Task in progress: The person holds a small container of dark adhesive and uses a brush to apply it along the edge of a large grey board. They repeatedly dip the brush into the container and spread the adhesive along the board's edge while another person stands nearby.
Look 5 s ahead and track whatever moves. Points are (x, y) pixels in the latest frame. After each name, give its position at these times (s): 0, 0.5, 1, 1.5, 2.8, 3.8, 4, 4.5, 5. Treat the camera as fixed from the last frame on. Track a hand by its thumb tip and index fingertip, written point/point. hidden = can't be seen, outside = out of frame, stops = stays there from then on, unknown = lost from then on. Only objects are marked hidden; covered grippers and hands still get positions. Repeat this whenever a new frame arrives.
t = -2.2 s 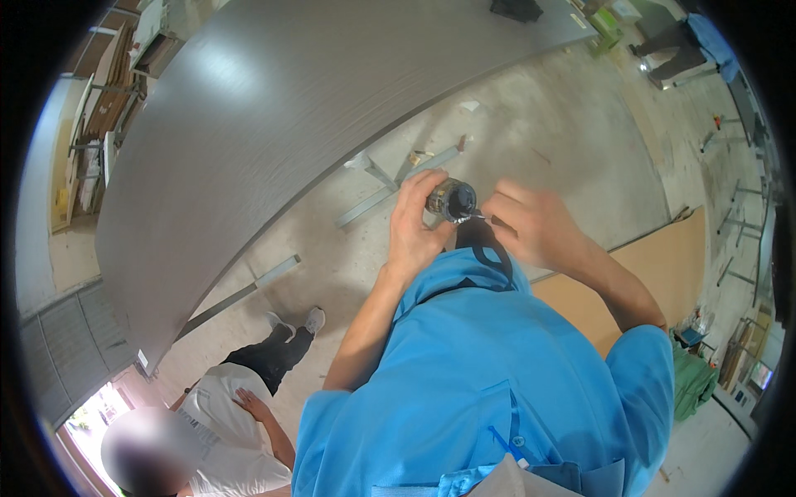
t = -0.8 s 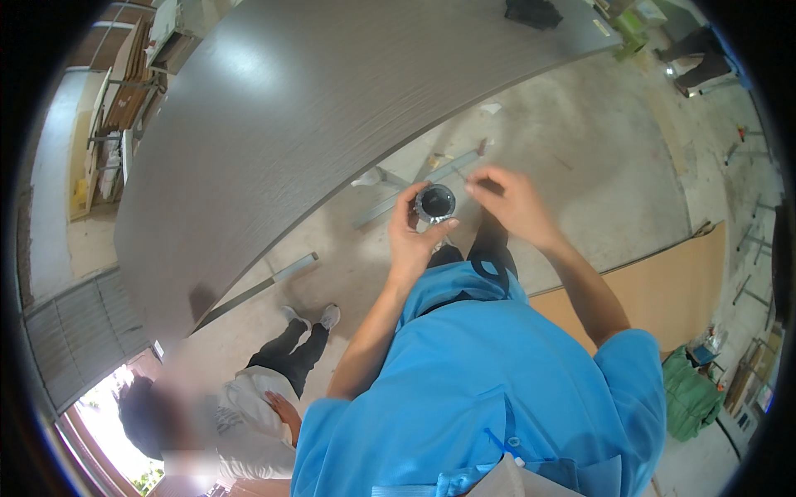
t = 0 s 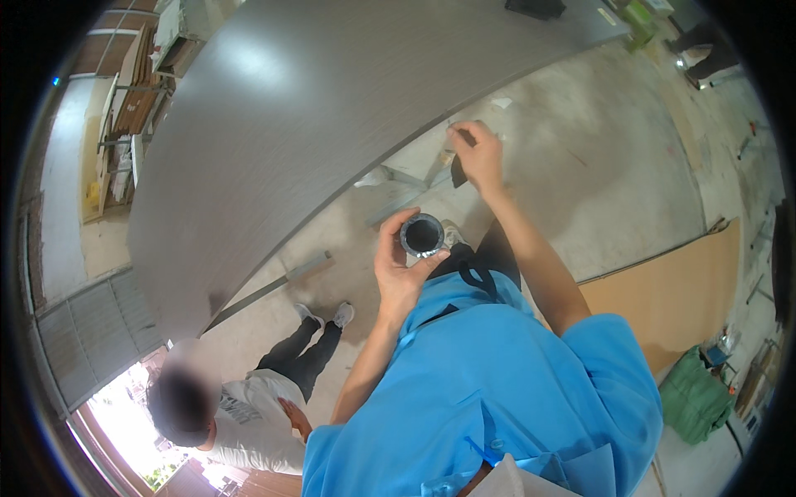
small container of dark adhesive: (422, 235) (429, 235) (438, 225) (450, 217) (443, 194) (429, 200) (431, 201) (453, 206) (510, 195)
thin small brush: (449, 124) (460, 116) (487, 101) (500, 98) hidden hidden hidden (535, 80) (504, 91)
black rag: (460, 166) (471, 160) (493, 143) (508, 144) (498, 142) (500, 150) (501, 152) (540, 140) (522, 121)
left hand: (447, 252)/(415, 212) (455, 254)/(423, 211) (465, 247)/(432, 199) (474, 240)/(443, 192) (472, 216)/(428, 173) (459, 218)/(414, 180) (459, 218)/(414, 182) (479, 226)/(446, 183) (538, 216)/(500, 167)
right hand: (452, 131)/(454, 127) (464, 121)/(466, 118) (488, 106)/(490, 105) (495, 106)/(498, 105) (481, 106)/(482, 102) (486, 107)/(488, 102) (485, 110)/(489, 105) (535, 91)/(540, 90) (507, 97)/(507, 97)

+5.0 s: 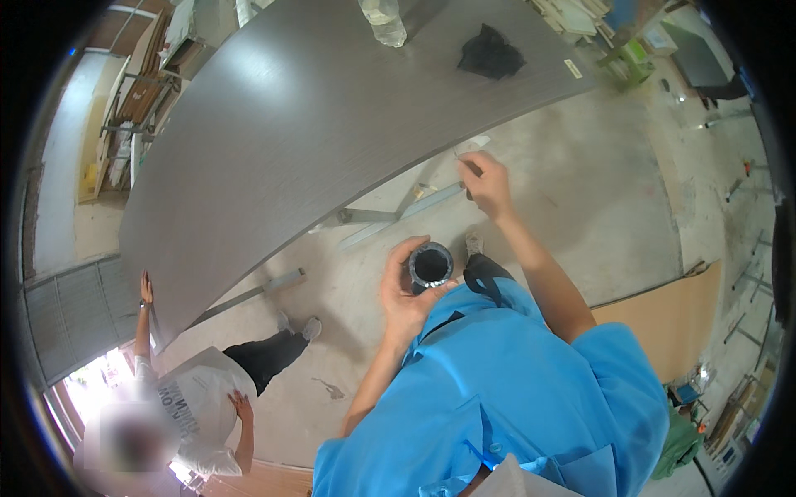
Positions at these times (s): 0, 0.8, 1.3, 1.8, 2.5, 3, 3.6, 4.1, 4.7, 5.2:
small container of dark adhesive: (430, 265) (439, 269) (443, 267) (446, 262) (462, 255) stops
thin small brush: (456, 157) (464, 150) (476, 144) (467, 149) (512, 129) (504, 134) (537, 122) (513, 132) (551, 117) (579, 109)
black rag: (470, 186) (470, 191) (483, 176) (476, 180) (517, 158) (510, 162) (535, 157) (521, 160) (546, 152) (572, 147)
left hand: (455, 284)/(424, 240) (466, 288)/(433, 244) (470, 284)/(437, 240) (472, 281)/(442, 235) (488, 274)/(458, 228) stops
right hand: (458, 163)/(460, 162) (462, 159)/(463, 156) (477, 152)/(478, 150) (469, 156)/(470, 153) (506, 138)/(507, 137) (512, 132)/(513, 130) (528, 128)/(531, 128) (516, 133)/(519, 133) (549, 118)/(553, 118) (577, 107)/(580, 109)

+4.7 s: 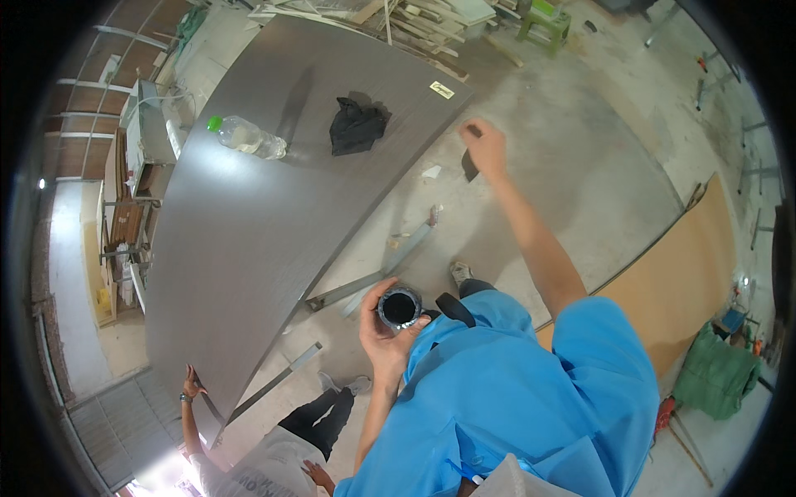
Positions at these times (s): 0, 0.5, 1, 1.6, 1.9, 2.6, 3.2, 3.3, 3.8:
small container of dark adhesive: (398, 308) (396, 309) (393, 313) (402, 319) (403, 331) (350, 403) stops
thin small brush: (460, 125) (486, 102) (480, 112) hidden hidden (264, 348) hidden hidden hidden
black rag: (470, 163) (496, 144) (494, 155) (483, 104) (444, 124) (288, 314) (333, 241) (302, 285) (342, 241)
left hand: (432, 319)/(391, 284) (429, 321)/(387, 286) (424, 323)/(384, 289) (428, 328)/(389, 296) (429, 343)/(388, 312) (375, 407)/(336, 388) stops
right hand: (459, 128)/(463, 125) (482, 102)/(488, 101) (481, 116)/(485, 113) (471, 62)/(477, 59) (427, 119)/(428, 108) (271, 339)/(270, 337) (308, 265)/(309, 260) (280, 311)/(282, 304) (313, 258)/(313, 256)

